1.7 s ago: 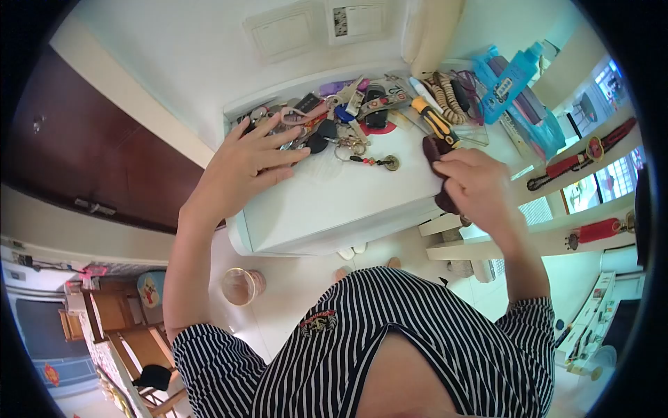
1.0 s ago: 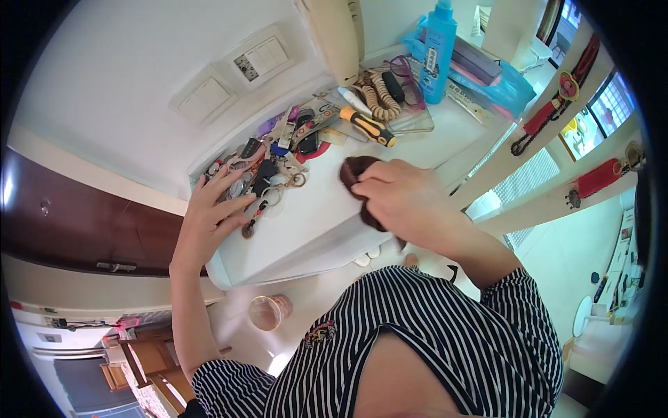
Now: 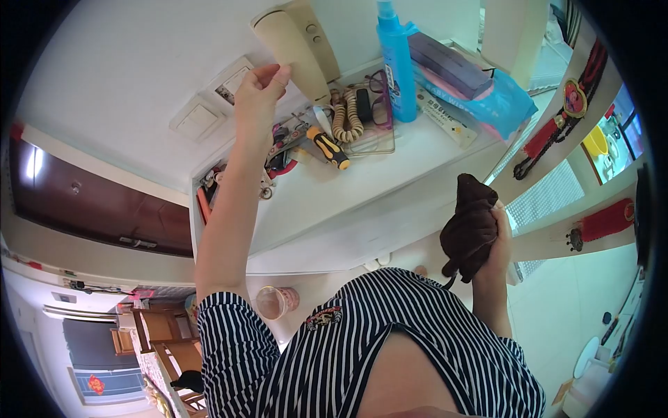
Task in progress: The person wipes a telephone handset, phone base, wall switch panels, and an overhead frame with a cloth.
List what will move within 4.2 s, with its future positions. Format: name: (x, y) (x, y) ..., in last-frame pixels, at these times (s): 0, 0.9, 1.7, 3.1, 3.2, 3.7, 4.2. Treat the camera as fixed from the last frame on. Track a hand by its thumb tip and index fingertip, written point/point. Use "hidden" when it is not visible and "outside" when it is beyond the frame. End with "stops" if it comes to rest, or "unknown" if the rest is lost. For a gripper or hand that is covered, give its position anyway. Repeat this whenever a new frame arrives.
dark brown cloth: (468, 228) (449, 226) (250, 220) (222, 150) (272, 177) (238, 225) (223, 232)
beige telephone handset: (292, 57) (158, 156) (240, 138) (288, 202) (297, 212) (210, 169) (199, 173)
left hand: (286, 66)/(279, 68) (121, 161)/(140, 120) (229, 193)/(274, 132) (274, 222)/(298, 186) (284, 234)/(315, 198) (195, 215)/(227, 174) (191, 221)/(218, 177)
right hand: (493, 206)/(479, 194) (474, 198)/(455, 185) (283, 234)/(247, 216) (259, 221)/(219, 187) (257, 186)/(234, 143) (273, 282)/(240, 260) (265, 293)/(233, 266)

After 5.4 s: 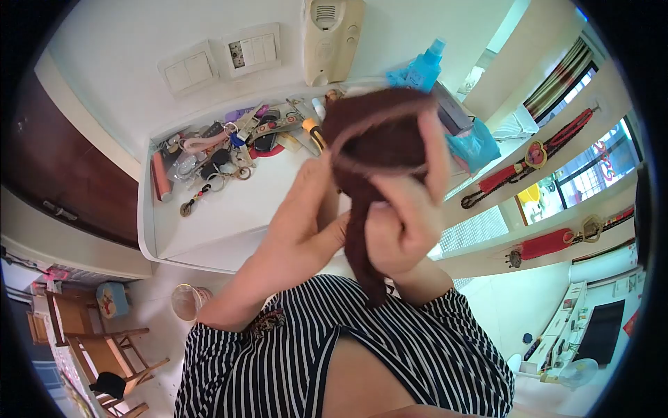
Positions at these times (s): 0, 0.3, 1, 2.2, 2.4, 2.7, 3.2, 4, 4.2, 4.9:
dark brown cloth: (376, 146) (397, 158) (311, 168) (308, 176) (343, 184) (428, 173) (430, 206) (367, 123) (348, 101) (350, 106)
beige telephone handset: (342, 199) (370, 118) (302, 110) (310, 110) (331, 117) (378, 185) (372, 218) (218, 164) stops
left hand: (355, 221)/(339, 142) (351, 210)/(332, 114) (254, 131)/(268, 93) (276, 173)/(294, 128) (324, 190)/(306, 130) (361, 238)/(363, 188) (338, 237)/(330, 199) (208, 148)/(234, 134) (206, 151)/(231, 135) (215, 156)/(232, 139)
right hand: (381, 195)/(364, 162) (382, 193)/(368, 165) (347, 185)/(326, 161) (316, 214)/(316, 177) (351, 201)/(355, 140) (395, 198)/(421, 132) (442, 154)/(419, 125) (369, 27)/(385, 16) (356, 14)/(366, 5) (348, 36)/(351, 29)

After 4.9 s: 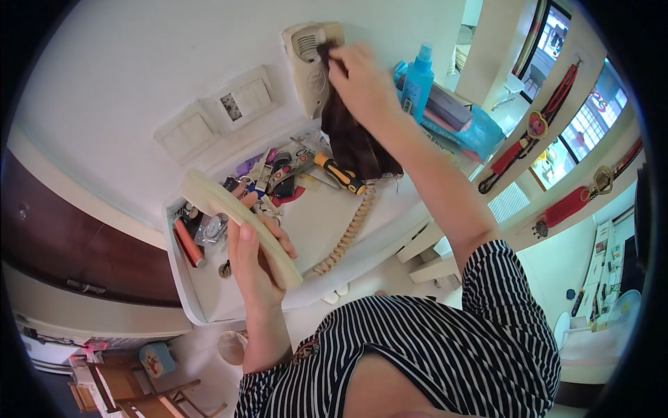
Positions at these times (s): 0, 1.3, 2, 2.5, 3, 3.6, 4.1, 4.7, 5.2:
dark brown cloth: (353, 134) (348, 142) (339, 148) (345, 150) (343, 141) (351, 145) (357, 146) (356, 139) (352, 143)
right hand: (332, 63)/(332, 55) (320, 103)/(307, 94) (310, 119)/(305, 112) (308, 123)/(305, 118) (304, 99)/(301, 94) (326, 110)/(307, 111) (333, 107)/(333, 100) (340, 77)/(337, 70) (340, 96)/(342, 89)

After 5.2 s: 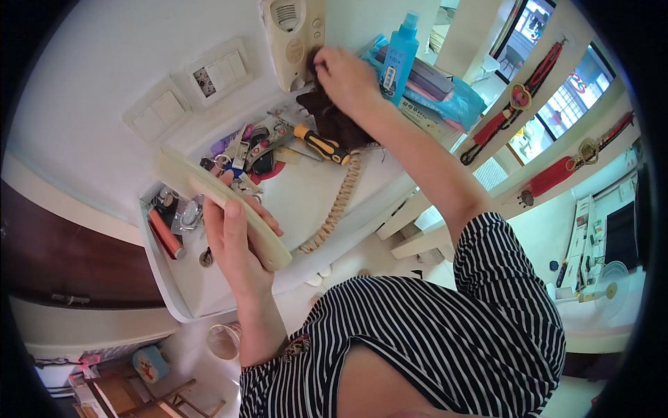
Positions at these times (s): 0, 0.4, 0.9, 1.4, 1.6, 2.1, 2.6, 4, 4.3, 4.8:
dark brown cloth: (332, 115) (334, 111) (334, 114) (337, 103) (331, 104) (331, 111) (332, 105) (330, 114) (317, 125) (343, 90)
right hand: (319, 67)/(320, 60) (310, 48)/(314, 36) (309, 62)/(315, 50) (312, 30)/(321, 22) (314, 31)/(324, 22) (327, 49)/(330, 41) (328, 30)/(331, 26) (321, 60)/(328, 64) (303, 86)/(313, 91) (348, 30)/(345, 19)

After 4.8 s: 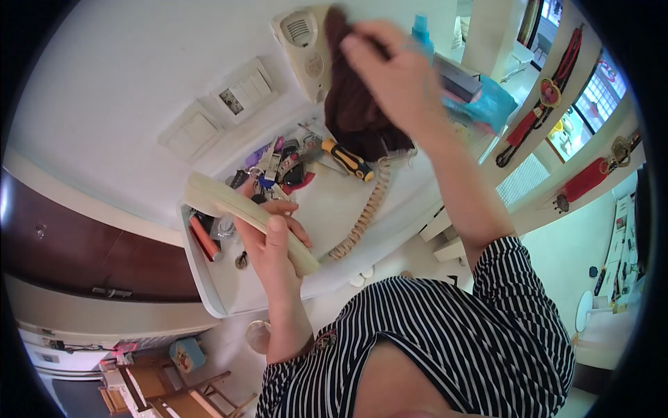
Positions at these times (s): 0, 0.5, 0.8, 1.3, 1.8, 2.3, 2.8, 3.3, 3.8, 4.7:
dark brown cloth: (357, 104) (557, 229) (546, 208) (528, 194) (495, 203) (326, 251) (252, 322) (209, 338) (130, 206) (158, 155)
beige telephone handset: (253, 217) (212, 113) (293, 40) (304, 61) (312, 60) stops
left hand: (263, 213)/(257, 186) (158, 118)/(181, 79) (288, 40)/(292, 39) (310, 72)/(306, 74) (336, 85)/(309, 83) (340, 278)/(300, 229) (212, 316)/(234, 308) (134, 361)/(120, 316) (134, 219)/(125, 205) (157, 175)/(163, 154)
right hand: (352, 44)/(350, 32) (611, 180)/(605, 165) (578, 164)/(559, 140) (549, 164)/(537, 143) (507, 176)/(494, 161) (336, 261)/(318, 225) (247, 304)/(242, 281) (347, 213)/(338, 200) (390, 193)/(383, 185) (409, 185)/(402, 170)

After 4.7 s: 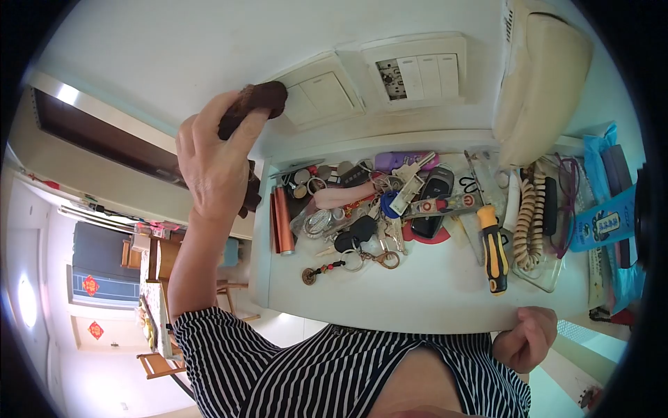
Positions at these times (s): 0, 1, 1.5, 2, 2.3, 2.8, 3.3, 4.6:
dark brown cloth: (254, 104) (290, 84) (261, 114) (308, 76) (254, 115) (290, 84) (292, 85) (269, 126)
left hand: (244, 131)/(261, 108) (274, 117)/(298, 91) (246, 129)/(263, 111) (289, 106)/(317, 82) (237, 131)/(256, 111) (276, 112)/(297, 89) (274, 114)/(302, 87) (261, 148)/(274, 130)

